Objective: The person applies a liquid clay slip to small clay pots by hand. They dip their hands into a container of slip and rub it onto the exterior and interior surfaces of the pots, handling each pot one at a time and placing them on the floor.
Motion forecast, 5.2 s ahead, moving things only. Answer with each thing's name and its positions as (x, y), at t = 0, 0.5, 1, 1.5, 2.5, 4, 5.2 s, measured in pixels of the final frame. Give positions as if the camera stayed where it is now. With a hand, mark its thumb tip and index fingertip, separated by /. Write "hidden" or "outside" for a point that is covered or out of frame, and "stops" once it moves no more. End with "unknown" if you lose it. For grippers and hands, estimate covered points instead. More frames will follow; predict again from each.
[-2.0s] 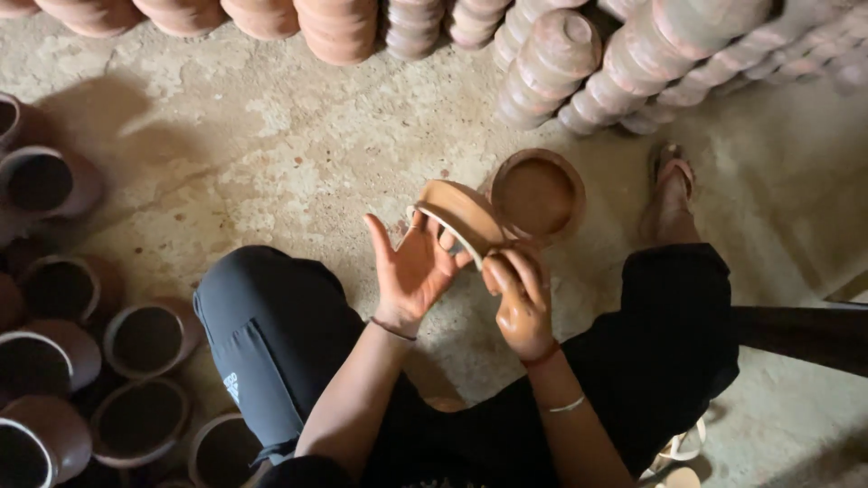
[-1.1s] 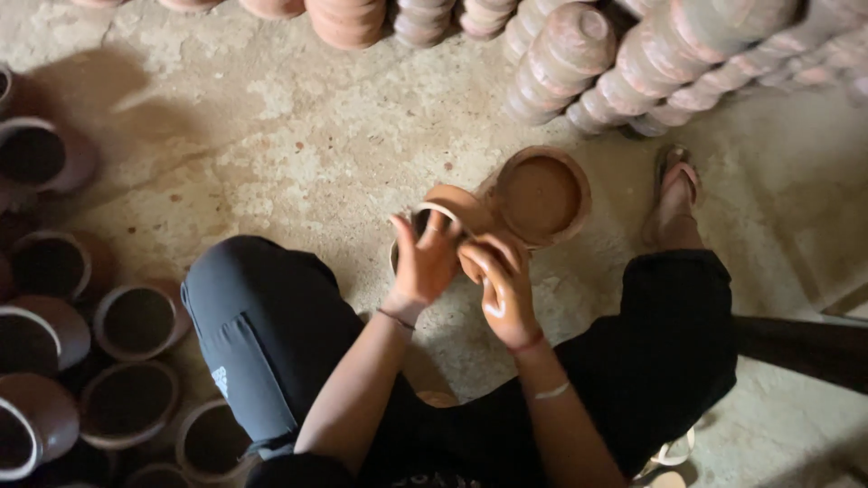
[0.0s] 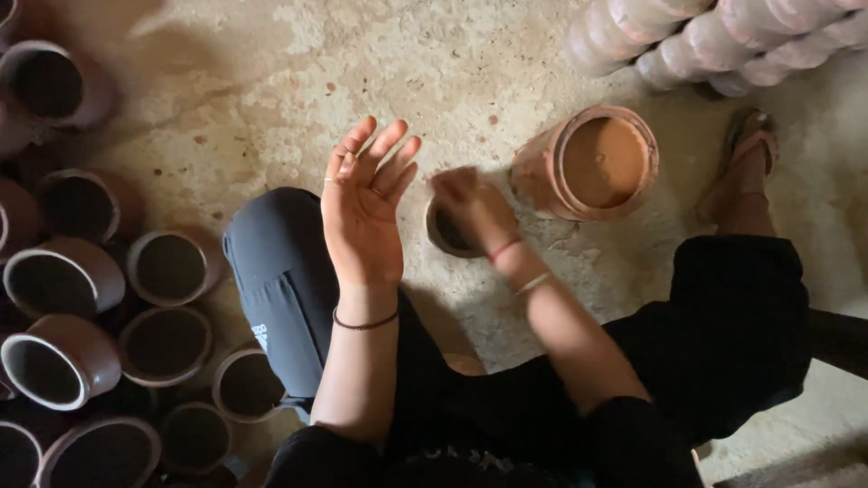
small clay pot: (460, 221) (460, 221) (460, 221) (461, 216) outside (187, 155) (187, 155)
slip-soaked cloth: (454, 187) (445, 253) (480, 263) (629, 156) (593, 150) (617, 115) (621, 119)
left hand: (345, 159)/(370, 121) (342, 163)/(376, 126) (348, 166)/(380, 133) (498, 197)/(501, 201) (110, 245)/(41, 222) outside (797, 9)/outside
right hand: (446, 200)/(445, 190) (450, 258)/(442, 234) (485, 276)/(472, 267) (628, 175)/(633, 144) (600, 159)/(597, 137) (597, 131)/(595, 124) (621, 108)/(606, 119)

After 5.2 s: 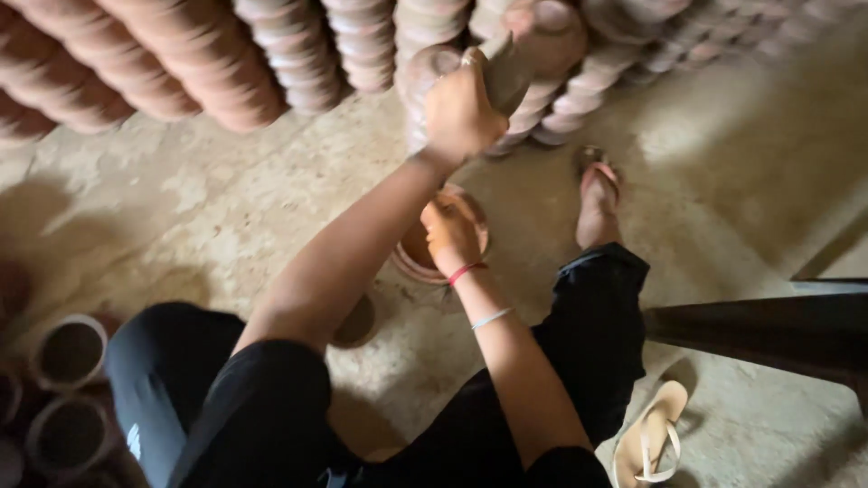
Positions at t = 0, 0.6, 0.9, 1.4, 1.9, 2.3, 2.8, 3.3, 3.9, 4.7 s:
small clay pot: (503, 75) (325, 277) (323, 275) (337, 288) (327, 311) (334, 305) (328, 275) (327, 287) (305, 269) (295, 278)
slip-soaked cloth: (437, 213) (364, 250) (311, 308) (359, 271) (343, 319) (344, 315) (343, 324) (308, 328) (336, 290) (346, 337)
left hand: (501, 111)/(471, 59) (259, 269)/(298, 252) (243, 283)/(302, 259) (258, 290)/(307, 265) (275, 273)/(327, 297) (283, 270)/(321, 285) (256, 277)/(294, 257) (260, 294)/(333, 280) (269, 325)/(328, 262) (195, 298)/(269, 255)
right hand: (430, 205)/(426, 215) (355, 266)/(358, 225) (327, 313)/(299, 299) (370, 284)/(354, 263) (363, 317)/(344, 304) (358, 323)/(343, 307) (345, 335)/(332, 310) (319, 331)/(305, 329) (346, 305)/(318, 289) (360, 337)/(329, 324)

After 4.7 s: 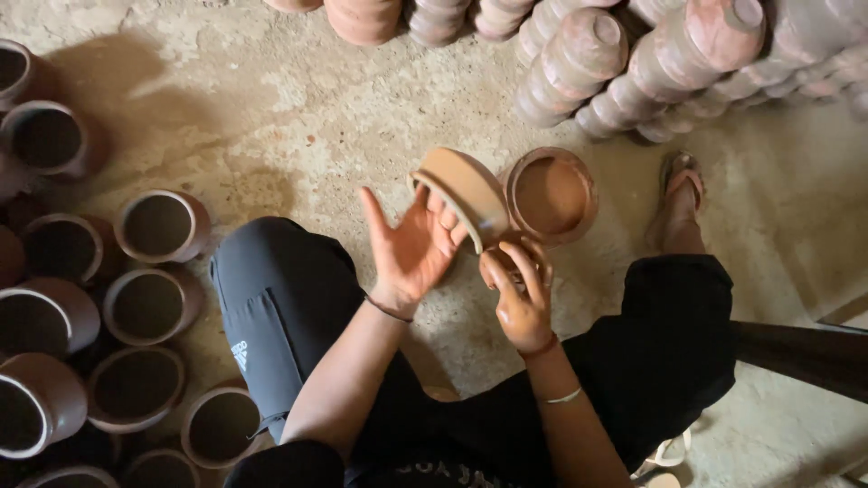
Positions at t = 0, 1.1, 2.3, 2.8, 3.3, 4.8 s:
small clay pot: (461, 197) (436, 252) (446, 261) (446, 257) (467, 273) (49, 220)
slip-soaked cloth: (496, 266) (483, 273) (440, 226) (500, 269) (571, 201) (561, 193)
left hand: (365, 192)/(442, 168) (423, 214)/(435, 224) (358, 190)/(388, 174) (463, 226)/(469, 230) (484, 253)/(481, 252) (213, 126)/(178, 92)
right hand: (505, 269)/(490, 248) (481, 267)/(486, 250) (451, 238)/(431, 231) (509, 283)/(493, 265) (566, 205)/(575, 183) (550, 196)/(561, 189)

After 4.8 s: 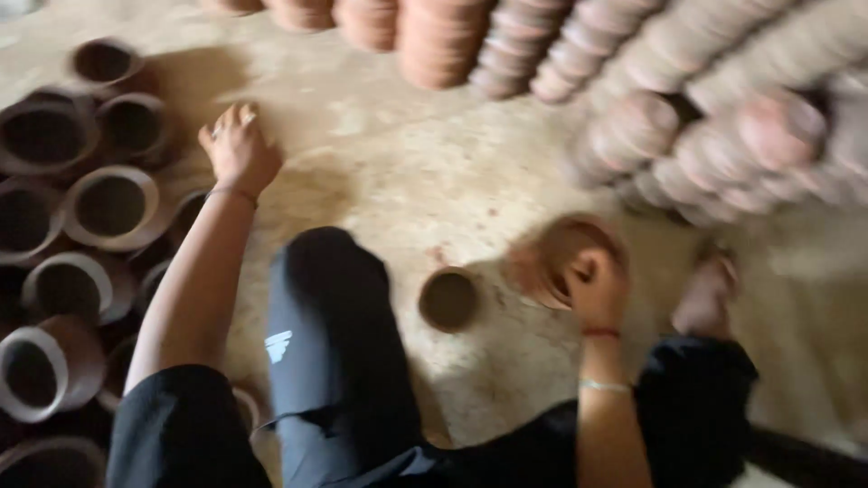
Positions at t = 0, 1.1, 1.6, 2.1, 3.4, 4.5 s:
small clay pot: hidden hidden hidden hidden (449, 257) (486, 258)
slip-soaked cloth: (583, 267) hidden hidden hidden (598, 261) (544, 275)
left hand: (278, 146)/(257, 113) (782, 134)/(724, 133) (842, 116)/(823, 92) unknown
right hand: (572, 267)/(584, 263) (581, 274)/(585, 266) (589, 271)/(593, 260) (597, 266)/(601, 252) (593, 269)/(593, 255) (538, 288)/(527, 261)

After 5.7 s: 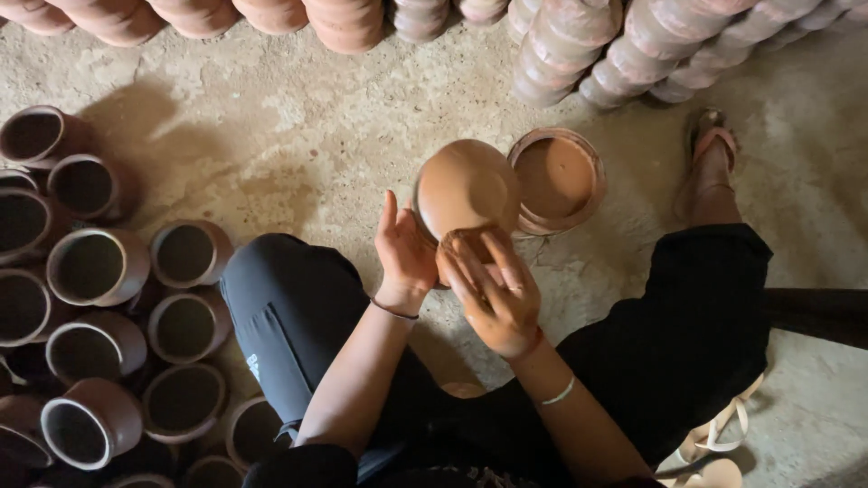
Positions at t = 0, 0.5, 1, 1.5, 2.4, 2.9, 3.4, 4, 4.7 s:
small clay pot: (467, 192) (461, 206) (460, 238) (462, 255) (459, 204) (467, 220) (451, 206) (433, 200) (439, 259)
slip-soaked cloth: (468, 251) (521, 219) (531, 227) (502, 228) (492, 190) (490, 205) (480, 191) (468, 208) (489, 270)
left hand: (388, 195)/(431, 178) (399, 200)/(427, 185) (385, 219)/(446, 220) (420, 208)/(460, 230) (453, 226)/(473, 203) (469, 247)/(473, 208) (444, 248)/(468, 198) (425, 230)/(454, 190) (427, 216)/(448, 225)
right hand: (459, 266)/(446, 254) (516, 235)/(511, 205) (518, 213)/(515, 181) (500, 235)/(492, 212) (515, 220)/(486, 182) (487, 222)/(477, 190) (495, 215)/(470, 185) (474, 220)/(458, 199) (484, 273)/(489, 250)

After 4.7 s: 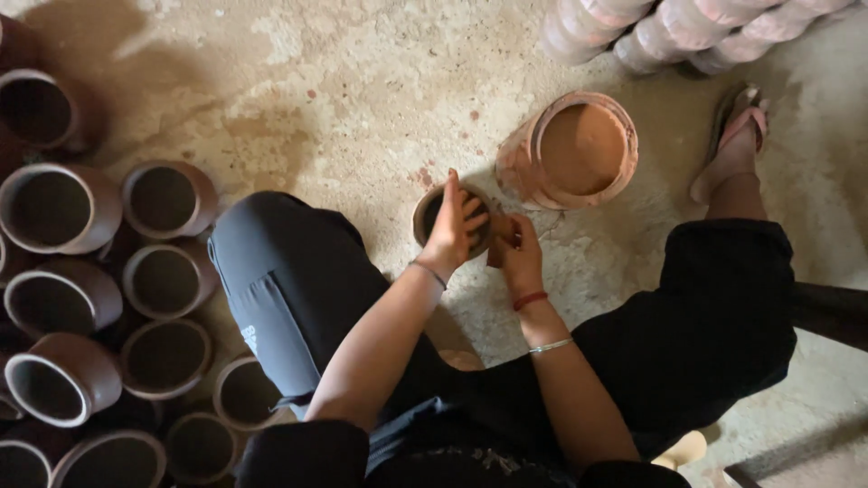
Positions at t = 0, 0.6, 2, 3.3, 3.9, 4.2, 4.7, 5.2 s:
small clay pot: (453, 221) (463, 226) (463, 226) outside (161, 94) (157, 100) (173, 79) hidden
slip-soaked cloth: (502, 237) (438, 258) (504, 269) (663, 207) (662, 195) (656, 183) (679, 150) (692, 140)
left hand: (448, 173)/(463, 184) (337, 148)/(373, 118) (382, 157)/(415, 148) (334, 26)/outside (213, 118)/(211, 115) (206, 121)/(205, 120) outside outside
right hand: (497, 239)/(504, 216) (444, 271)/(427, 259) (504, 287)/(491, 273) (639, 210)/(659, 191) (635, 172)/(652, 157) (643, 174)/(660, 163) (661, 174)/(673, 130) (683, 170)/(682, 144)

